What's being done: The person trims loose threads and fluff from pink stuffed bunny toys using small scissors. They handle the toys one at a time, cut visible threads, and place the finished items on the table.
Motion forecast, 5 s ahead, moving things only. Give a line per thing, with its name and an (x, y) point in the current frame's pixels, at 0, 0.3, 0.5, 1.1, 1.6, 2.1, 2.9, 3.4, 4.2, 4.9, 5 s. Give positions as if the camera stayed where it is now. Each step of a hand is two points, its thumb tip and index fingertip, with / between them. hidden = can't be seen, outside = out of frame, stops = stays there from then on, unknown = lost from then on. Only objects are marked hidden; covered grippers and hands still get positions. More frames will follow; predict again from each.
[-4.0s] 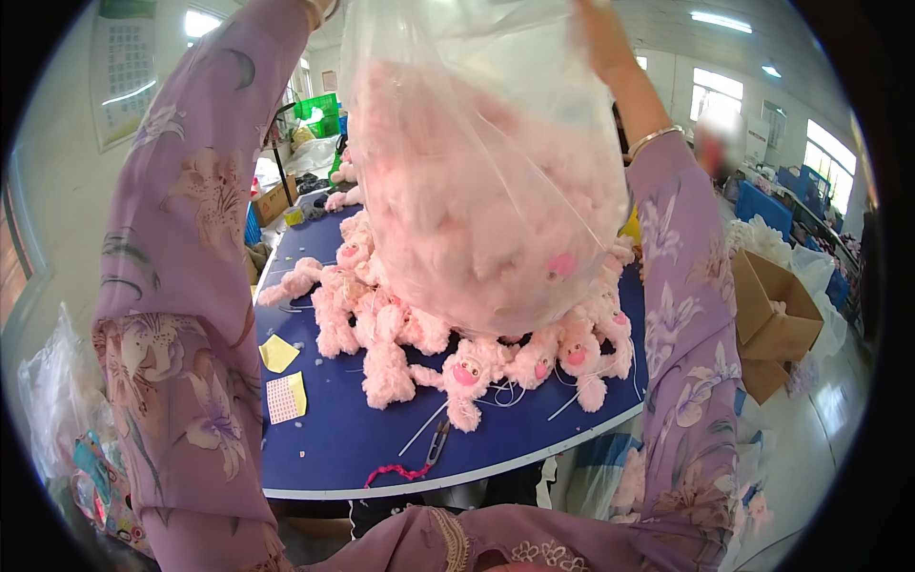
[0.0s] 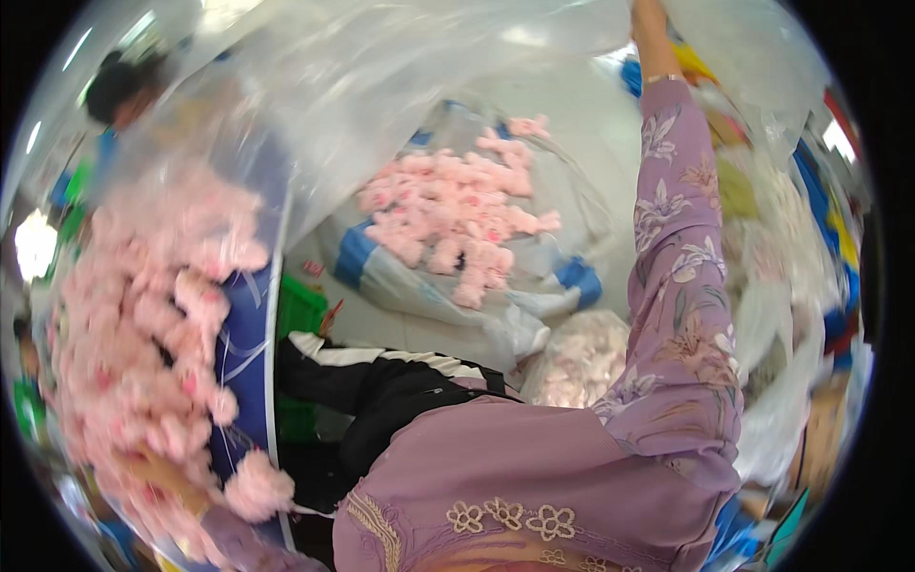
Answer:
large clear plastic bag: (415, 79) (661, 144) (652, 163) (809, 359) hidden hidden hidden hidden hidden hidden hidden
small scissors with pink cord: (242, 427) (242, 427) (242, 427) (242, 427) (242, 427) (246, 392) (253, 342) (234, 328) (247, 392) hidden hidden
pink plush bunny: hidden hidden hidden outside outside outside outside outside (209, 445) (237, 430) (241, 433)
pink plush bunny: (257, 486) (257, 486) (257, 486) (257, 486) (257, 486) (277, 470) (239, 438) stops
left hand: (133, 440)/(112, 445) (130, 423)/(111, 427) (124, 426)/(106, 429) (146, 429)/(124, 432) (146, 436)/(120, 439) (294, 479)/(250, 478) (229, 542)/(213, 555) outside (244, 447)/(229, 460) (243, 532)/(231, 536) (252, 531)/(240, 534)
right hand: outside (687, 177)/(687, 184) (688, 175)/(692, 179) (798, 261)/(795, 266) (553, 76)/(545, 80) (255, 432)/(244, 430) (260, 345)/(257, 336) (240, 346)/(241, 345) (246, 409)/(259, 411) (260, 436)/(236, 416) (261, 437)/(239, 417)

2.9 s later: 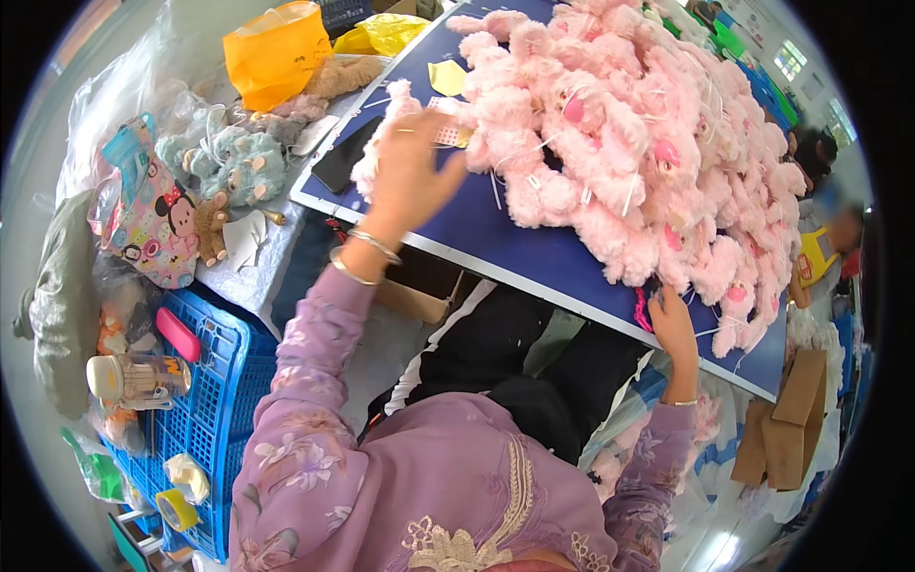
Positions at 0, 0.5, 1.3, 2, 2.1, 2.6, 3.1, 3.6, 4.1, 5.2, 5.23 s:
small scissors with pink cord: (655, 289) (692, 302) (628, 280) hidden hidden hidden (623, 305) (657, 367) (653, 377) (741, 379) (740, 380)
pink plush bunny: (386, 139) (364, 130) (597, 208) (601, 255) (595, 257) (602, 254) (594, 266) (618, 324) (626, 316) (594, 360) (595, 362)
pink plush bunny: (522, 172) (522, 172) (522, 172) (497, 133) (495, 145) (466, 166) (510, 163) (520, 169) (515, 201) stops
left hand: (463, 162)/(447, 124) (354, 158)/(335, 144) (580, 253)/(562, 212) (452, 164)/(449, 143) (449, 174)/(447, 155) (379, 186)/(388, 174) (496, 218)/(480, 187) (511, 198)/(507, 196) (604, 349)/(610, 297) (593, 378)/(607, 345) (593, 379)/(606, 346)
right hand: (652, 299)/(659, 296) (675, 300)/(674, 299) (612, 270)/(601, 280) (587, 282)/(608, 251) (586, 285)/(605, 253) (599, 285)/(605, 254) (599, 295)/(600, 290) (636, 354)/(635, 345) (634, 360)/(633, 355) (739, 359)/(729, 357) (737, 358)/(726, 356)

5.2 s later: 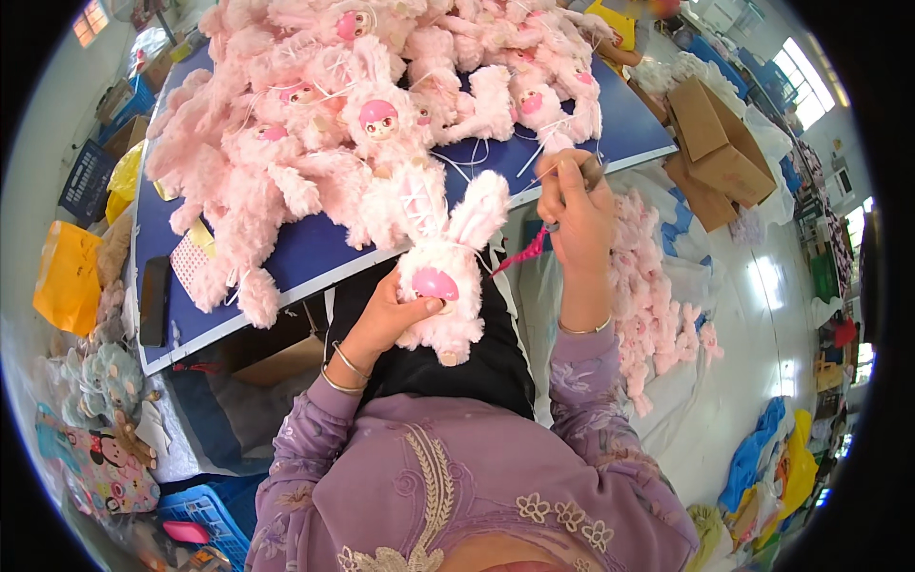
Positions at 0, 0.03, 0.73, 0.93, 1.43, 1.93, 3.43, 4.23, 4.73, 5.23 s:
small scissors with pink cord: (586, 174) (587, 176) (544, 227) (533, 239) (508, 235) hidden (516, 255) (486, 268) (501, 256) (516, 244)
pink plush bunny: (440, 283) (442, 284) (437, 290) (452, 288) (409, 325) (405, 326) (446, 265) (446, 265) (447, 269) (446, 275)
left hand: (441, 303)/(437, 262) (442, 304)/(438, 263) (443, 314)/(434, 264) (454, 316)/(441, 255) (454, 279)/(456, 268) (427, 245)/(429, 242) (451, 239)/(452, 237) (452, 246)/(457, 251) (461, 250)/(463, 224) (478, 259)/(465, 257)
right hand: (563, 161)/(550, 169) (561, 162)/(548, 171) (592, 197)/(580, 192) (506, 235)/(505, 236) (482, 242)/(476, 249) (417, 359)/(418, 316) (521, 220)/(497, 247) (491, 241)/(487, 277) (512, 231)/(510, 242) (500, 240)/(502, 240)

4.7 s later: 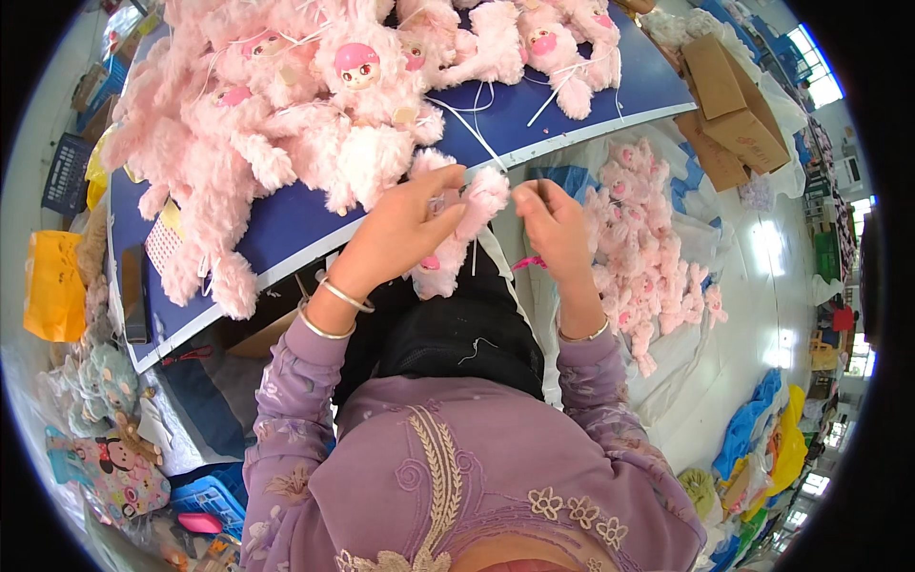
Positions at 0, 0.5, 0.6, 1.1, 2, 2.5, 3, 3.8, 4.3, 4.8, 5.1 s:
small scissors with pink cord: (508, 220) (525, 207) (507, 207) (528, 208) (586, 183) (536, 205) (597, 186) (549, 220) (536, 225) (555, 229) (516, 240)
pink plush bunny: (445, 240) (443, 244) (444, 244) (451, 245) (462, 237) (463, 237) (474, 252) (468, 261) stops
left hand: (460, 215)/(462, 183) (480, 223)/(465, 219) (482, 223)/(466, 220) (478, 218)/(452, 225) (452, 245)/(449, 214) (463, 260)/(436, 208) (473, 266)/(457, 205) (501, 221)/(491, 226) (497, 211)/(487, 233) stops
right hand: (520, 190)/(517, 202) (506, 202)/(509, 201) (494, 211)/(499, 203) (509, 201)/(513, 196) (552, 183)/(551, 189) (509, 211)/(509, 202) (565, 184)/(558, 181) (514, 232)/(522, 215) (510, 222)/(516, 219) (543, 210)/(538, 227) (505, 243)/(525, 254)

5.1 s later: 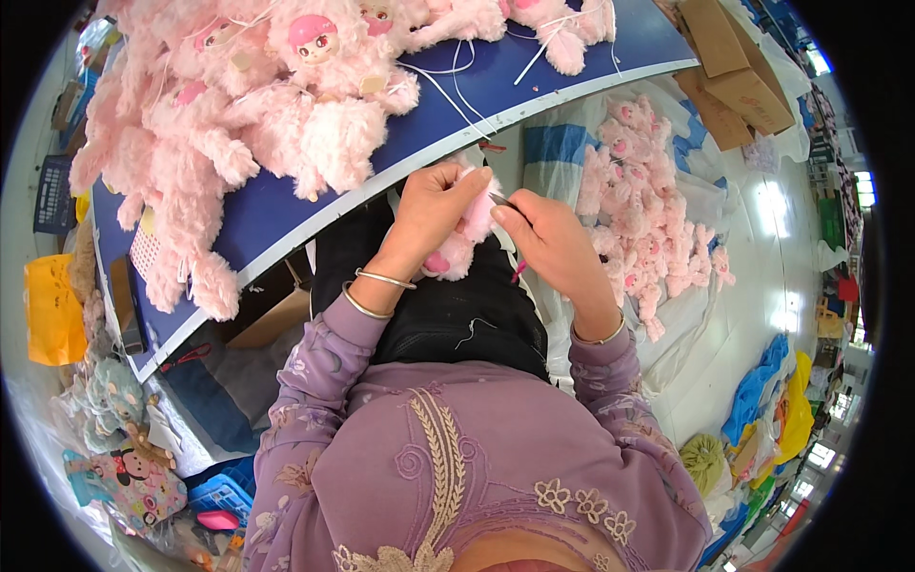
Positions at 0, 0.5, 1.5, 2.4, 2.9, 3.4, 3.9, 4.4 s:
small scissors with pink cord: (510, 210) (512, 204) (535, 186) (606, 209) (565, 219) (565, 212) (564, 206) (563, 199)
pink plush bunny: (456, 237) (456, 238) (459, 232) (491, 232) (499, 227) (505, 234) (513, 222) (507, 223)
left hand: (484, 174)/(477, 202) (487, 172)/(478, 203) (458, 259)/(435, 216) (487, 271)/(480, 222) (503, 266)/(489, 215) (501, 273)/(492, 222) (506, 256)/(489, 210) (507, 263)/(498, 207)
right hand: (498, 215)/(521, 225) (500, 207)/(526, 221) (511, 191)/(507, 187) (581, 193)/(591, 184) (536, 206)/(530, 210) (589, 213)/(572, 209) (559, 243)/(560, 239) (536, 199)/(536, 188)

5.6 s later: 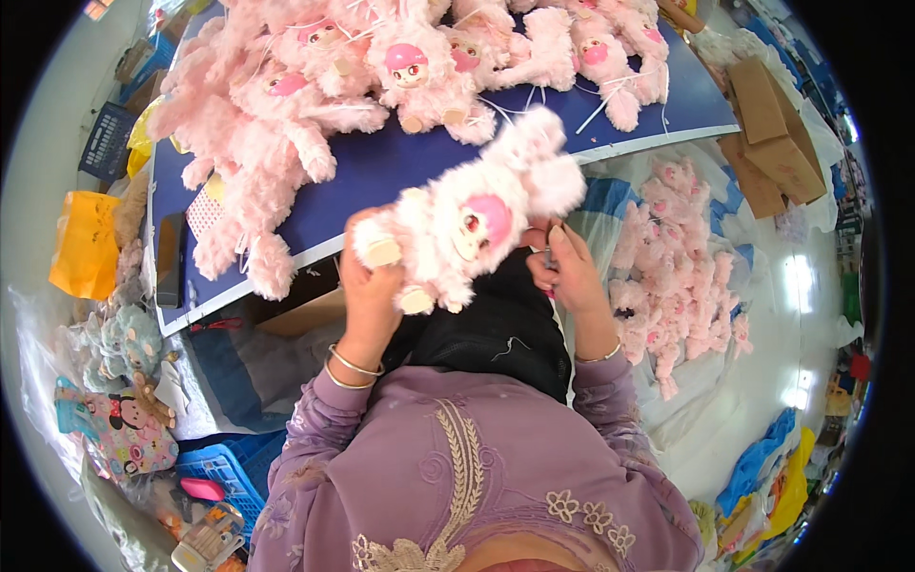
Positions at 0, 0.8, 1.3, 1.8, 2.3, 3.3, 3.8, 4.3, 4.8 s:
small scissors with pink cord: (550, 233) (558, 240) (563, 245) (563, 247) (564, 247) (557, 260) (553, 256) (551, 267) (623, 269)
pink plush bunny: (465, 229) (509, 225) (513, 221) (516, 223) (521, 225) (513, 215) (514, 220) (530, 229) (519, 215)
left hand: (398, 257)/(382, 215) (510, 257)/(507, 224) (506, 237)/(508, 216) (507, 237)/(509, 218) (512, 241)/(511, 220) (513, 242)/(490, 194) (514, 242)/(498, 205) (526, 255)/(507, 204) (514, 239)/(499, 191)
right hand: (550, 227)/(528, 227) (551, 202)/(537, 202) (547, 251)/(552, 237) (547, 253)/(554, 241) (543, 254)/(548, 253) (541, 266)/(551, 261) (550, 265)/(561, 269) (549, 275)/(555, 277) (610, 285)/(605, 294)

